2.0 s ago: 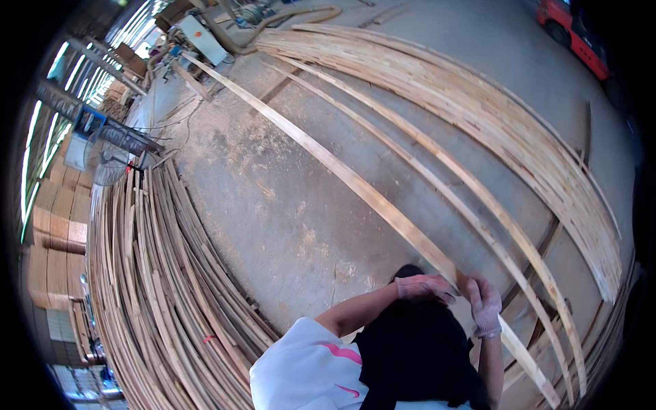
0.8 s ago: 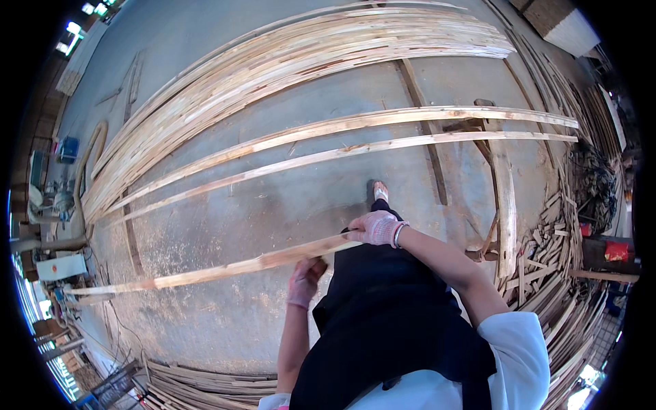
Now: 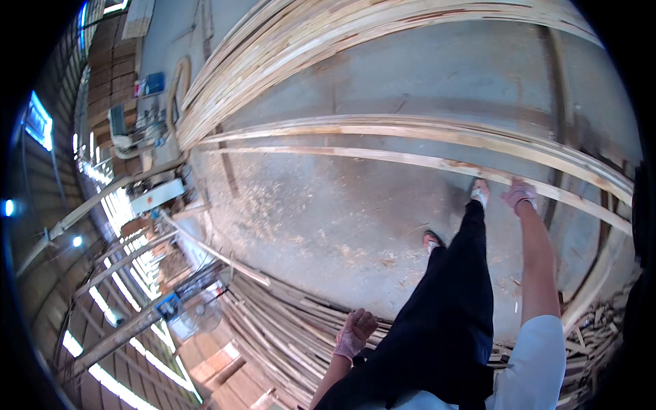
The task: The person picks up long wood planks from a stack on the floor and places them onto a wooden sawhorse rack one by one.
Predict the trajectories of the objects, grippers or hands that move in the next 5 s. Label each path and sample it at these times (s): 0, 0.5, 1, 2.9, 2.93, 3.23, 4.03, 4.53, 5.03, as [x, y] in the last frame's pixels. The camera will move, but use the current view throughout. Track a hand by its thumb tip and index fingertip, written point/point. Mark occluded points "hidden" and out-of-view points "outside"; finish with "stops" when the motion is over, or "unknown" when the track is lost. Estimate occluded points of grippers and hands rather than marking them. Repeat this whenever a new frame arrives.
long pale wood plank: [364, 154] [349, 166] [303, 241] [289, 309] [293, 310] [301, 312] [304, 331] [307, 320] [270, 357]
left hand: [352, 314]/[364, 312] [360, 314]/[369, 310] [363, 291]/[372, 289] [362, 295]/[367, 303] [362, 295]/[368, 303] [367, 305]/[375, 312] [379, 317]/[388, 322] [447, 324]/[460, 322] [331, 336]/[343, 328]
right hand: [502, 195]/[514, 179] [510, 197]/[512, 192] [479, 294]/[480, 293] [537, 362]/[553, 346] [537, 363]/[553, 346] [540, 350]/[553, 336] [554, 339]/[565, 334] [489, 337]/[498, 325] [581, 365]/[586, 358]

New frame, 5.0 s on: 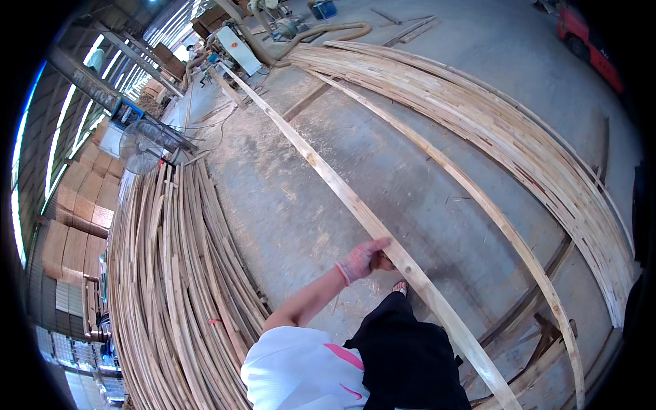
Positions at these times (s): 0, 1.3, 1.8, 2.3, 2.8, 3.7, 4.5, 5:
long pale wood plank: [340, 189] [383, 222] [354, 189] [322, 153] [306, 110] [306, 110] hidden hidden
long wood plank with a brown patch: hidden hidden hidden hidden hidden [453, 187] [409, 211] [381, 197]
left hand: [389, 240]/[395, 246] [391, 235]/[396, 243] [324, 167]/[334, 171] [406, 262]/[412, 269] [359, 214]/[361, 220] [403, 241]/[403, 248] [418, 233]/[425, 240] [429, 257]/[429, 260]
right hand: [527, 409]/outside [436, 284]/[443, 285] [508, 352]/[500, 355] [430, 289]/[428, 296] [478, 281]/[478, 285] [525, 276]/[518, 279] [509, 398]/[502, 397] outside

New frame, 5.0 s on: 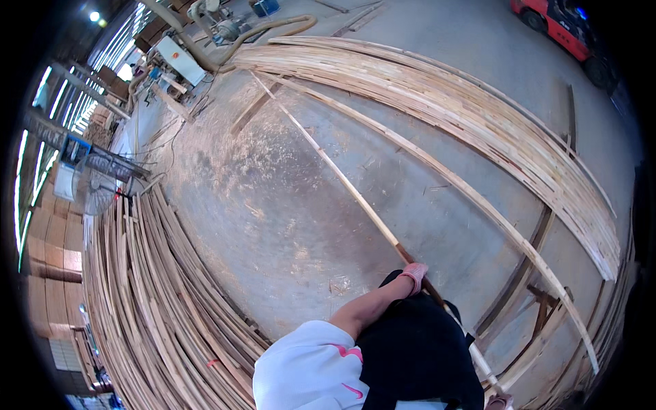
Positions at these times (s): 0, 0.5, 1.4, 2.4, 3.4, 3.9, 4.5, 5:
long wood plank with a brown patch: [364, 205] [369, 222] [354, 232] [327, 199] [359, 220] [370, 224] [336, 202] [292, 166]
left hand: [427, 263]/[427, 265] [424, 275]/[420, 278] [407, 261]/[408, 263] [367, 219]/[370, 219] [382, 229]/[384, 223] [412, 270]/[416, 264] [315, 192]/[332, 194] [424, 276]/[428, 283]
right hand: [515, 387]/[508, 388] [507, 379]/[502, 380] [514, 355]/[510, 354] [556, 364]/[558, 360] [474, 282]/[475, 292] [465, 275]/[473, 270] [514, 326]/[507, 331] [444, 283]/[442, 281]

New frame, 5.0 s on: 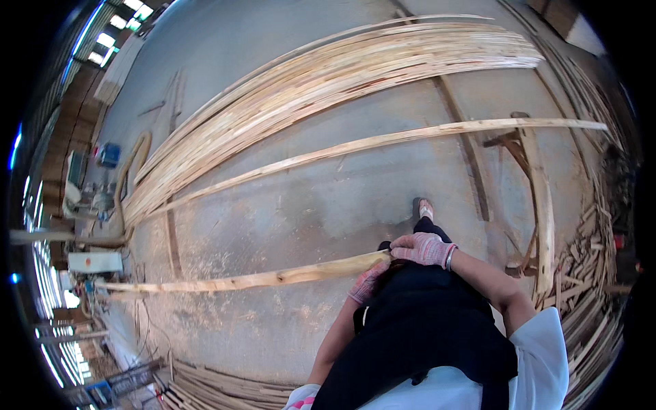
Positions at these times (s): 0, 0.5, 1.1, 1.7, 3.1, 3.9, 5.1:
long wood plank with a brown patch: [220, 284] [155, 254] [155, 254] [155, 254] hidden hidden hidden
long pale wood plank: hidden [318, 148] [328, 154] [318, 190] [358, 248] [362, 308] outside
left hand: [380, 261]/[392, 259] [309, 285]/[319, 278] [360, 293]/[370, 289] [358, 271]/[369, 269] [435, 227]/[437, 227] [476, 257]/[466, 246] outside
right hand: [398, 251]/[399, 247] [415, 190]/[420, 192] [438, 141]/[434, 137] [457, 192]/[455, 184] [584, 230]/[584, 214] [577, 168]/[574, 158] [445, 338]/[426, 332]

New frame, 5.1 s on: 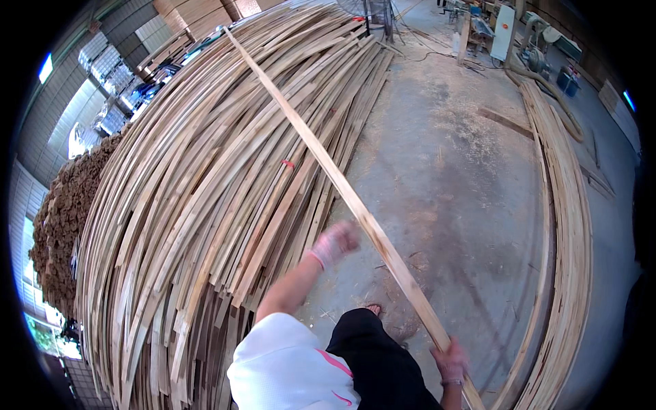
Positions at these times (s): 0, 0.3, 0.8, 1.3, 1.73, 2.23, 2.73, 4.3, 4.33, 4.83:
long pale wood plank: [343, 188] [327, 192] [368, 259] [381, 243] [330, 177] hidden hidden hidden hidden hidden
long pale wood plank: [545, 241] [545, 241] [545, 241] [545, 241] [545, 241] [545, 241] [545, 241] [545, 241] [545, 241] [522, 304]
left hand: [337, 229]/[345, 230] [400, 296]/[411, 298] [392, 292]/[396, 283] [396, 309]/[382, 298] [411, 277]/[411, 274] [82, 250]/[81, 240] [334, 302]/[337, 301] [483, 312]/[479, 315] [477, 314]/[473, 317] [449, 354]/[446, 352]
right hand: [432, 351]/[448, 337] [404, 317]/[419, 293] outside/[467, 406] [442, 367]/[456, 351] [425, 397]/[434, 385] [304, 342]/[301, 330] [372, 348]/[376, 341] [483, 395]/[481, 397] [480, 397]/[479, 399] [471, 404]/[470, 404]

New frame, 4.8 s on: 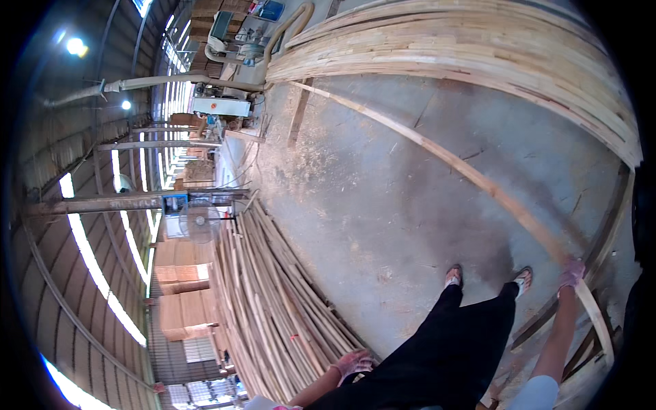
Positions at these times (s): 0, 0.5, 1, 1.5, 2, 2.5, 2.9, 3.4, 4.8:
long pale wood plank: [451, 159] [349, 221] [340, 245] [340, 266] [310, 254] [303, 258] [272, 276] [268, 229] [323, 241]
left hand: [364, 361]/[374, 355] [393, 271]/[411, 271] [417, 294]/[417, 295] [422, 314]/[422, 315] [373, 292]/[375, 294] [387, 352]/[400, 356] [312, 328]/[331, 328] [279, 245]/[291, 244] [284, 233]/[296, 232]
right hand: [569, 265]/[569, 265] [477, 403]/[490, 398] outside outside outside [387, 376]/[397, 366] unknown

